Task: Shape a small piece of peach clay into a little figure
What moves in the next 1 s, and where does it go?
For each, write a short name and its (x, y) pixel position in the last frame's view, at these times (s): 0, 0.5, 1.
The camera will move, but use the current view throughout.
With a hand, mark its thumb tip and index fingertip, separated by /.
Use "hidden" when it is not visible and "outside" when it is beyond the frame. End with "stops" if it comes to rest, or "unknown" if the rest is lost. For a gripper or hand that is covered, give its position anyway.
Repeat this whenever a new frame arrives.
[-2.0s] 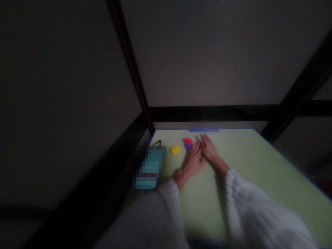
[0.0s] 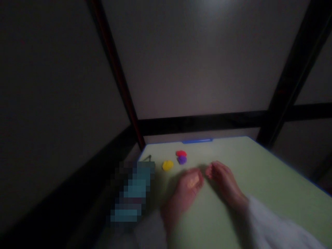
peach clay lump: (193, 181) (195, 174) (197, 167)
right hand: (211, 163)/(211, 169) (199, 165)/(200, 172) (204, 163)/(196, 165)

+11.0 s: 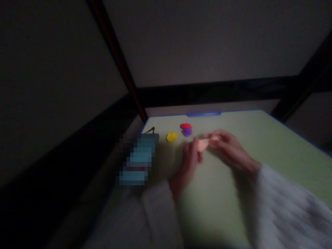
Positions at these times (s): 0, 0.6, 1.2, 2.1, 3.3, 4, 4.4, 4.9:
right hand: (209, 141)/(213, 140) (210, 140)/(207, 136) (208, 147)/(211, 143) (208, 144)/(206, 139) (207, 150)/(206, 144) (208, 148)/(210, 145) (211, 147)/(208, 139) (208, 143)/(214, 140)

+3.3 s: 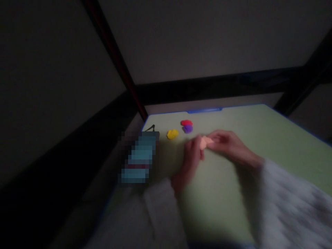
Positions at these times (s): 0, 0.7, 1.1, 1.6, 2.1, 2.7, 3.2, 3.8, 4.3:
left hand: (200, 135)/(205, 146) (199, 136)/(203, 148) (200, 136)/(205, 147) (199, 136)/(204, 148) (197, 136)/(201, 148) (202, 139)/(201, 135) (212, 144)/(208, 137) (195, 136)/(193, 152) (197, 131)/(216, 132)
right hand: (208, 147)/(207, 140) (210, 144)/(212, 141) (212, 144)/(209, 136) (209, 140)/(216, 136) (210, 137)/(209, 134) (210, 141)/(209, 132) (213, 139)/(211, 136) (212, 139)/(211, 138) (207, 143)/(202, 134)

